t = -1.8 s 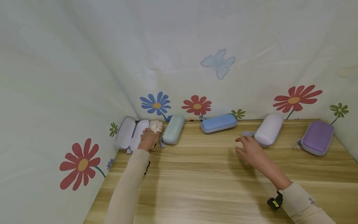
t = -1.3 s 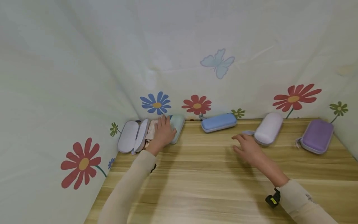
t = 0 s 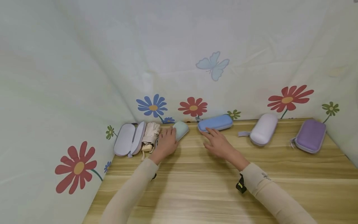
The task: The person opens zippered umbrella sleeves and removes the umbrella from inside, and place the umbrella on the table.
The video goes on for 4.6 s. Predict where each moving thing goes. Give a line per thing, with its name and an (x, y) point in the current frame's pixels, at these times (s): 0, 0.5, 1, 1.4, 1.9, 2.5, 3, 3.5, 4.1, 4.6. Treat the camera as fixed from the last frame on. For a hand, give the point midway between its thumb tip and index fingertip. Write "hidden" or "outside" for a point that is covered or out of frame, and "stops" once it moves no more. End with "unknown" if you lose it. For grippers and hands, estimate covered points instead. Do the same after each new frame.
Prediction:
mint green zippered umbrella case: (176, 134) (186, 154) (189, 153) (188, 157) (187, 157) (189, 154) stops
left hand: (173, 133) (178, 150) (178, 140) (184, 145) (184, 145) (189, 151) (185, 149) unknown
right hand: (199, 136) (201, 142) (196, 144) (192, 145) (194, 143) (199, 144) (203, 158) (200, 160) (199, 157) (203, 154)

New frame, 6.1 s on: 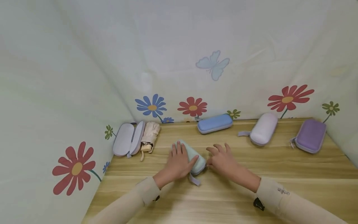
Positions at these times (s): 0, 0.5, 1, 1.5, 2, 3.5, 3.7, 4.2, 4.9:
mint green zippered umbrella case: (191, 157) (191, 157) (193, 156) (194, 155) (195, 157) (200, 160) stops
left hand: (186, 149) (189, 150) (191, 150) (192, 152) (195, 156) (190, 151) (192, 149) unknown
right hand: (204, 165) (201, 167) (205, 165) (201, 151) (204, 143) (212, 157) (211, 160) (199, 147) (203, 141)

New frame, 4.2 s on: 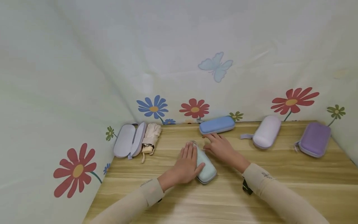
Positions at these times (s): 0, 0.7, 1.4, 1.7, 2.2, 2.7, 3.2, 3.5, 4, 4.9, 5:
mint green zippered umbrella case: (202, 164) (202, 162) (201, 157) (197, 149) (195, 150) (192, 150) (190, 151) stops
right hand: (201, 149) (205, 144) (214, 140) (213, 141) (212, 143) (203, 147) (202, 144) (203, 140) (202, 140) (189, 140) (189, 140)

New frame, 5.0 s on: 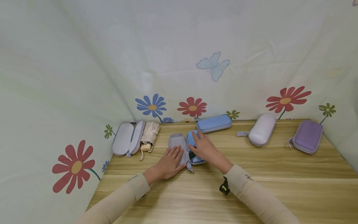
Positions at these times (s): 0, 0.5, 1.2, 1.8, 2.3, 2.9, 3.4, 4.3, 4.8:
mint green zippered umbrella case: (187, 149) (186, 148) (185, 149) (185, 148) (185, 149) (182, 145) (180, 135) stops
folded blue umbrella: (195, 147) (195, 147) (194, 147) (194, 147) (196, 146) (214, 155) (206, 166) (194, 166) (194, 167)
left hand: (181, 155) (178, 154) (175, 156) (176, 156) (176, 155) (175, 154) (174, 145) (174, 143) (188, 147)
right hand: (187, 138) (188, 139) (186, 140) (186, 138) (189, 134) (202, 146) (195, 157) (187, 151) (208, 140)

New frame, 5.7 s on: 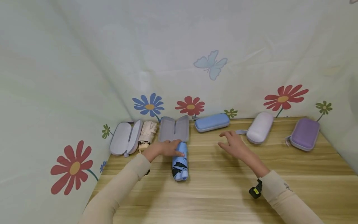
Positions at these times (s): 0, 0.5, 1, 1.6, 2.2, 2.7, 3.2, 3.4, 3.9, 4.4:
folded blue umbrella: (180, 161) (172, 158) (165, 161) stops
blue zippered umbrella case: (212, 123) (212, 123) (212, 123) (212, 123) (212, 122) (212, 123) (213, 129) (212, 136) stops
left hand: (180, 146) (173, 144) (166, 146) (166, 145) (200, 123) (215, 120) (216, 125) (216, 132) (214, 131) (215, 134)
right hand: (215, 138) (216, 139) (216, 139) (216, 140) (226, 137) (241, 132) (242, 131) (240, 131) (238, 131) (233, 138)

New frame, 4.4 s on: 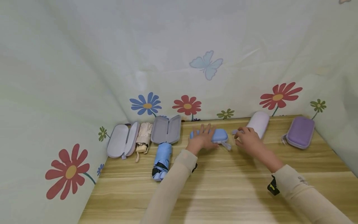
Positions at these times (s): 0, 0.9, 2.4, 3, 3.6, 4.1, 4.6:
blue zippered umbrella case: (209, 136) (209, 136) (210, 138) (212, 141) (214, 142) (215, 141) (217, 144)
left hand: (213, 135) (213, 132) (214, 135) (208, 129) (210, 130) (211, 130) (217, 136)
right hand: (231, 138) (220, 146) (227, 137) (228, 149) (229, 148) (231, 143) (223, 138)

